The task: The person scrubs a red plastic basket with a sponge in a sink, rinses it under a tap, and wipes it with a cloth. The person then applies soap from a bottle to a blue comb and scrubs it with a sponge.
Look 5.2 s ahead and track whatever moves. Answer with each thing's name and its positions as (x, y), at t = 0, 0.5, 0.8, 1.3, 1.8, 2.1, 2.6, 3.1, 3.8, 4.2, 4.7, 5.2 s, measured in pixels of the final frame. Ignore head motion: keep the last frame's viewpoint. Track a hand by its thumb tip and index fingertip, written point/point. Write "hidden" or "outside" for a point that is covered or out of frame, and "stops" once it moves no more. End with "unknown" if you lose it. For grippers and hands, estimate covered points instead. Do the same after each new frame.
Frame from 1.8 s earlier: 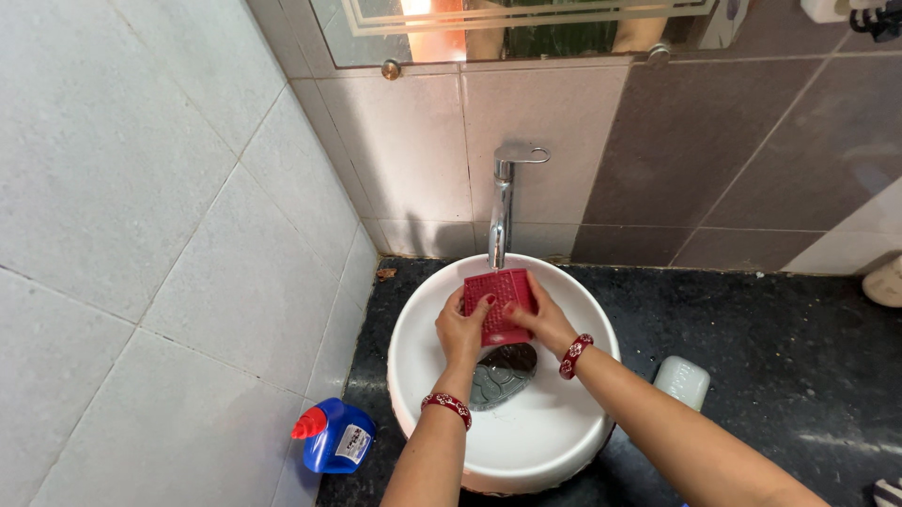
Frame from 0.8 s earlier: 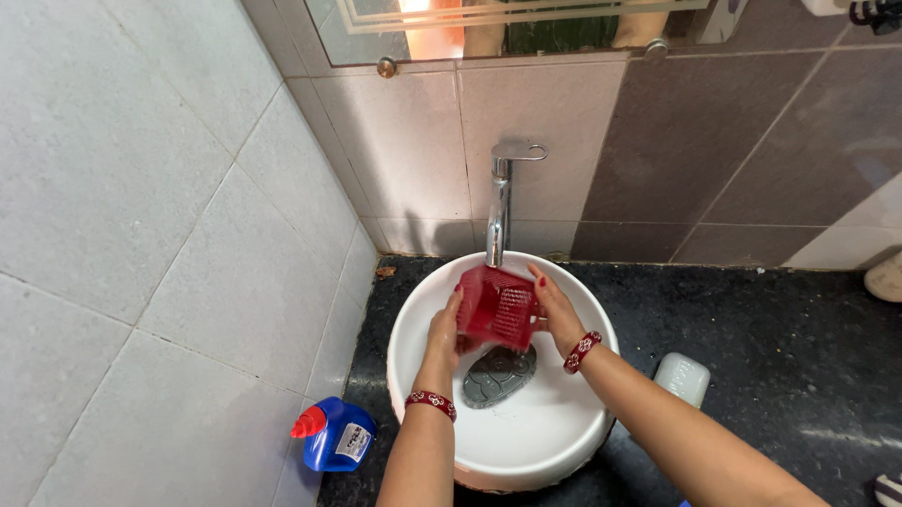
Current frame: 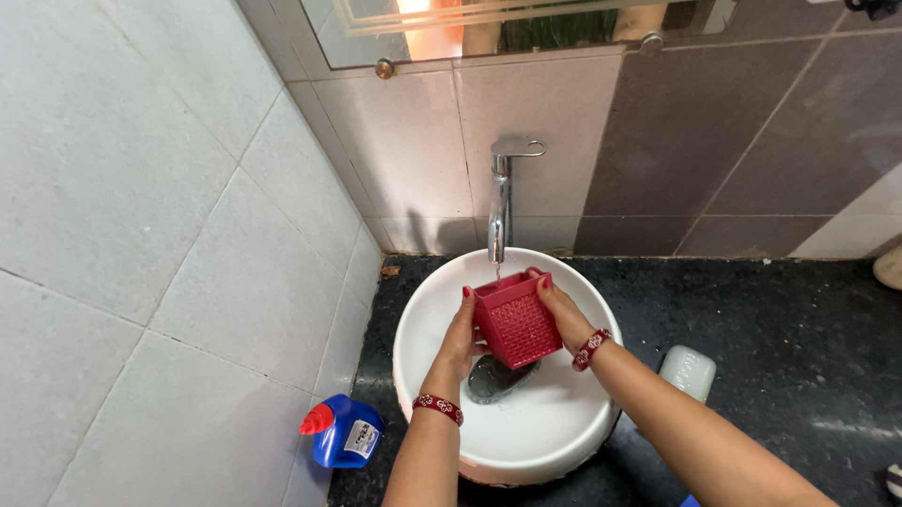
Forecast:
red plastic basket: (516, 320) (518, 321) (504, 306) (506, 308) (512, 302) (506, 310) (500, 303) (504, 303) (499, 308) (499, 310) (496, 303) (504, 309)
left hand: (463, 291)/(491, 298) (450, 297)/(484, 315) (445, 291)/(476, 287) (464, 293)/(486, 300) (465, 295)/(489, 298) (486, 308)/(493, 303) (457, 289)/(480, 295) (463, 288)/(487, 290) (467, 291)/(473, 292) (447, 284)/(473, 279) (446, 285)/(466, 290) (448, 286)/(468, 280)
right hand: (545, 278)/(528, 273) (540, 288)/(525, 288) (547, 274)/(523, 281) (535, 287)/(527, 298) (536, 291)/(533, 294) (516, 319)/(537, 291) (547, 283)/(529, 287) (536, 288)/(518, 294) (550, 278)/(521, 291) (533, 286)/(519, 289) (532, 293)/(519, 284) (514, 312)/(518, 288)

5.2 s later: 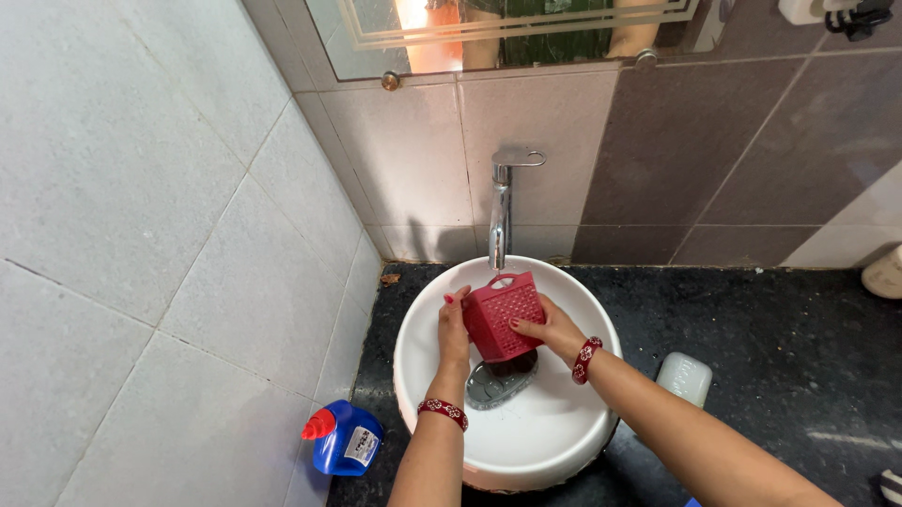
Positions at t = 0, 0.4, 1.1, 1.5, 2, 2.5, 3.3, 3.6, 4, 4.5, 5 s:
red plastic basket: (503, 317) (493, 317) (500, 299) (504, 300) (521, 289) (510, 301) (501, 312) (518, 308) (518, 315) (487, 319) (500, 303)
left hand: (448, 294)/(468, 289) (444, 294)/(469, 295) (464, 297)/(468, 296) (478, 303)/(481, 299) (473, 295)/(468, 287) (479, 301)/(472, 284) (493, 304)/(474, 274) (510, 272)/(512, 263) (532, 288)/(525, 261) (469, 303)/(474, 300) (467, 296)/(482, 289)
right hand: (513, 320)/(517, 296) (523, 310)/(526, 293) (538, 297)/(535, 291) (541, 293)/(525, 298) (549, 285)/(531, 289) (551, 294)/(546, 291) (535, 308)/(539, 281) (536, 305)/(547, 279) (544, 303)/(551, 286) (506, 311)/(498, 285) (530, 294)/(514, 263)

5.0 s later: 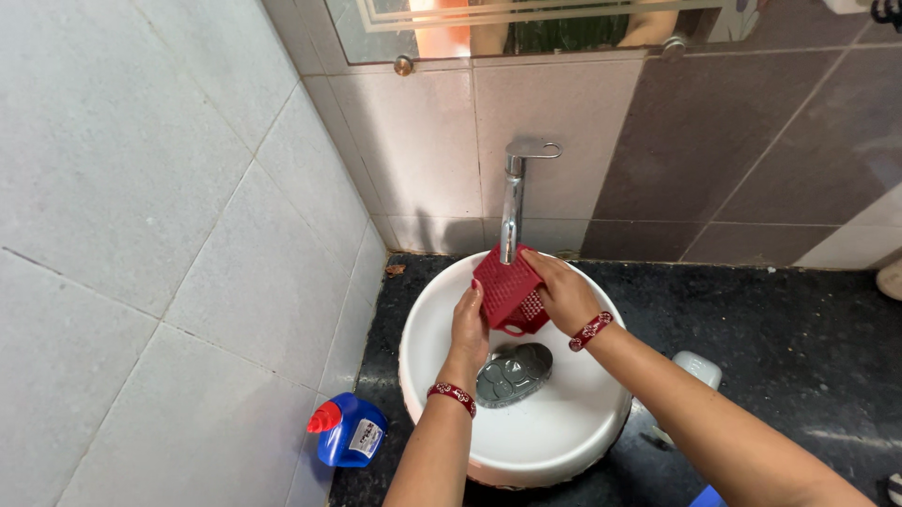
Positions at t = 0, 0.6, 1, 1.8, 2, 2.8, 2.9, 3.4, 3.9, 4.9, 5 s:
red plastic basket: (510, 292) (520, 304) (542, 349) (592, 373) (570, 332) (586, 366) (591, 350) (623, 374) (625, 403) (630, 412) (641, 405)
chrome tap handle: (533, 148) (533, 148) (533, 148) (533, 148) (533, 148) (533, 148) (533, 148) (539, 152) (535, 172) stops
left hand: (477, 283)/(491, 277) (484, 300)/(493, 288) (505, 327)/(511, 318) (470, 365)/(467, 363) (471, 367)/(468, 366) (474, 373)/(473, 367) (470, 348)/(467, 333) (548, 182)/(573, 138) (469, 282)/(469, 237) (500, 402)/(497, 379) (498, 402)/(498, 384)
right hand: (541, 283)/(526, 250) (538, 296)/(538, 268) (575, 361)/(556, 287) (623, 413)/(601, 308) (603, 396)/(639, 276) (618, 430)/(660, 319) (621, 434)/(708, 334) (651, 449)/(706, 362) (667, 460)/(678, 355) (654, 468)/(680, 349) (664, 460)/(721, 361)

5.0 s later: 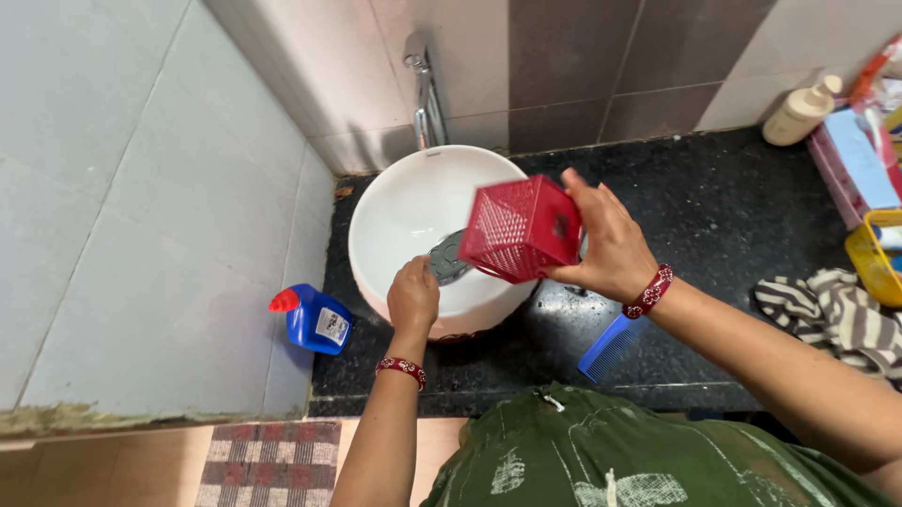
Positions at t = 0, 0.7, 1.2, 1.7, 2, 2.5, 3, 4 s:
red plastic basket: (520, 230) (581, 240) (639, 284) (676, 272) (684, 240) (650, 211) (610, 206) (617, 219)
brown and white striped cloth: (832, 306) (832, 306) (819, 296) outside (862, 233) (716, 200) (626, 212) (745, 198)
left hand: (427, 271)/(426, 258) (534, 252)/(548, 240) (616, 286)/(623, 269) (636, 243)/(666, 244) (630, 203)/(681, 203) (628, 200)/(664, 170) (567, 214)/(610, 178) (634, 267)/(641, 227)
right hand: (546, 274)/(570, 174) (614, 264)/(630, 212) (819, 313)/(840, 302) outside (811, 242)/(831, 240) (648, 201)/(629, 153) (596, 206)/(571, 173) (728, 217)/(747, 174)

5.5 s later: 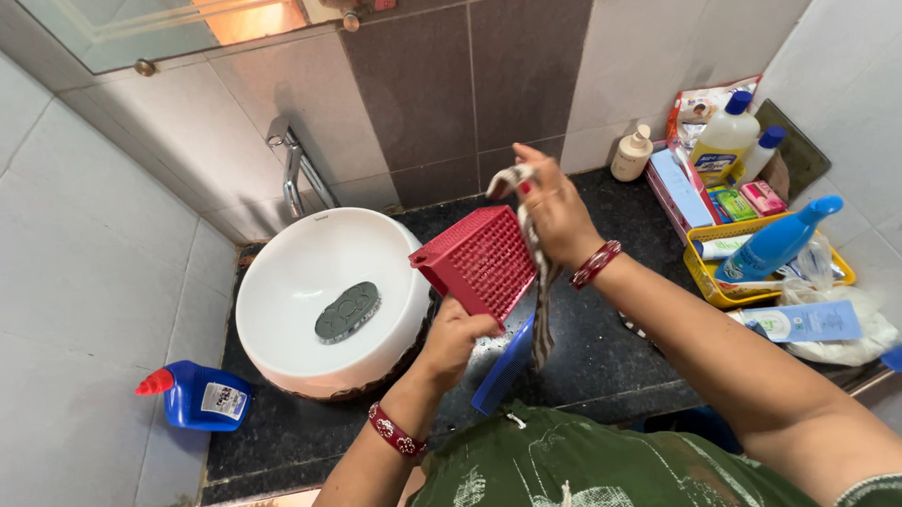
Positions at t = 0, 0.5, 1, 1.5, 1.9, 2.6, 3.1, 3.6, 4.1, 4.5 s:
red plastic basket: (476, 265) (489, 251) (491, 269) (491, 298) (493, 295) (495, 284) (489, 293) (481, 291) (476, 289) (496, 283)
brown and white striped cloth: (533, 246) (549, 273) (570, 254) (489, 239) (492, 231) (539, 244) (476, 232) (481, 235) (476, 256) (564, 296)
left hand: (496, 327)/(499, 298) (499, 314)/(508, 274) (498, 289)/(502, 265) (521, 344)/(536, 319) (517, 344)/(530, 327) (471, 273)/(511, 261) (520, 337)/(533, 333) (518, 340)/(526, 343) (522, 346)/(523, 349) (488, 341)/(506, 316)
right hand: (531, 175)/(520, 162) (567, 218)/(545, 210) (602, 207)/(574, 200) (492, 245)/(491, 228) (502, 227)/(501, 216) (554, 219)/(536, 212) (479, 244)/(484, 218) (491, 229)/(489, 220) (492, 249)/(484, 246) (574, 183)/(549, 192)

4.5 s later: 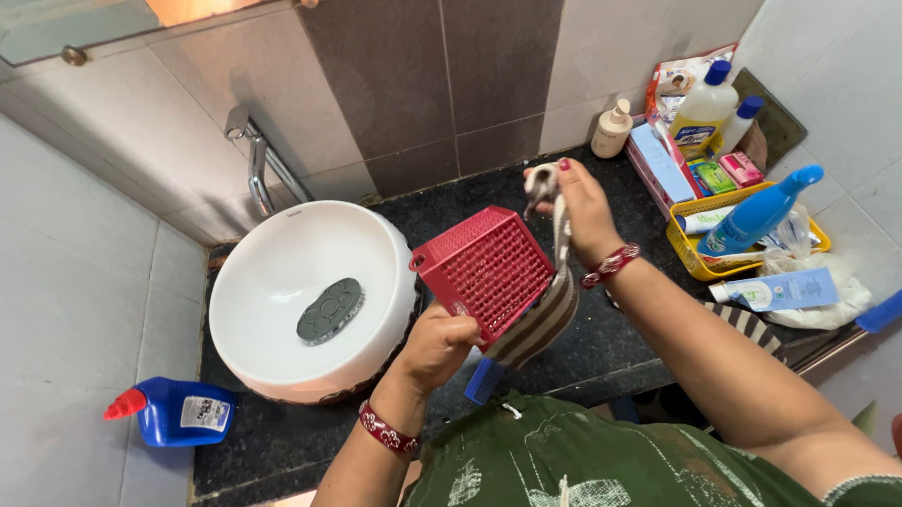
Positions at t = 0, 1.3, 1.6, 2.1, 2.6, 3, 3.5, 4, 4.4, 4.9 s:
red plastic basket: (483, 273) (487, 244) (513, 289) (444, 261) (455, 259) (442, 254) (507, 212) (426, 292) (412, 304) (555, 217)
brown and white striped cloth: (554, 282) (471, 275) (580, 328) (542, 278) (490, 248) (568, 301) (553, 321) stops
left hand: (478, 334)/(495, 307) (492, 317)/(506, 299) (506, 342)/(525, 305) (401, 280)/(417, 269) (403, 271)/(424, 256) (416, 275)/(427, 267) (429, 290)/(416, 267) (304, 345)/(306, 338) (321, 333)/(322, 325) (333, 325)/(337, 317)
right hand: (558, 162)/(533, 173) (456, 283)/(444, 229) (476, 207)/(470, 211) (600, 146)/(582, 158) (495, 264)/(487, 251) (552, 254)/(548, 221) (524, 254)/(567, 180) (433, 310)/(435, 242) (426, 325)/(409, 264) (597, 232)/(613, 197)

